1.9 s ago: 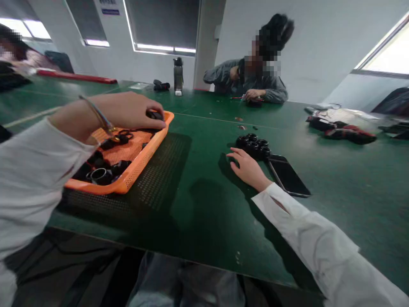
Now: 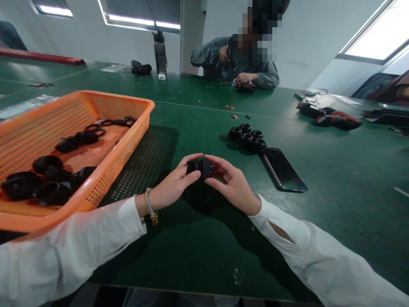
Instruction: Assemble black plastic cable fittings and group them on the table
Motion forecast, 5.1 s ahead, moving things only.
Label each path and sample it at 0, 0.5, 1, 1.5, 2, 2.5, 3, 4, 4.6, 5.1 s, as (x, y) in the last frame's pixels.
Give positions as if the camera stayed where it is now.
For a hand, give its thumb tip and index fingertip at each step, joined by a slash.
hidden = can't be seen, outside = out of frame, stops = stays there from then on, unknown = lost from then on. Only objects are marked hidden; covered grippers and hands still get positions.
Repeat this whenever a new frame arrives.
left hand: (203, 173)/(208, 165) (197, 164)/(208, 158) (198, 164)/(206, 167) (196, 162)/(203, 172) (198, 163)/(204, 166) (197, 162)/(202, 167) (197, 161)/(203, 168) (197, 162)/(204, 163) stops

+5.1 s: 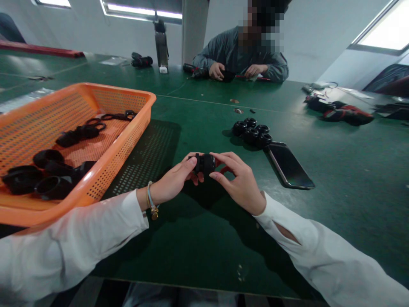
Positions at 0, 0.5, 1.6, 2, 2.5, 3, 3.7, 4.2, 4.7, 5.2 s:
left hand: (200, 156)/(206, 160) (199, 155)/(208, 159) (200, 156)/(204, 165) (201, 156)/(202, 168) (201, 157)/(201, 170) (202, 157)/(204, 166) stops

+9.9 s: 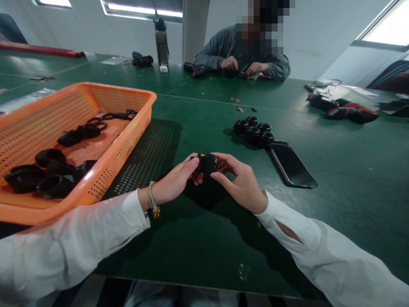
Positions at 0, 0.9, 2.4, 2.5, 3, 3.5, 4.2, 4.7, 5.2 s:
left hand: (204, 157)/(204, 168) (204, 157)/(204, 167) (205, 158)/(204, 170) (205, 158)/(203, 170) (207, 159)/(203, 170) (207, 160)/(205, 167) (204, 164)/(207, 167) stops

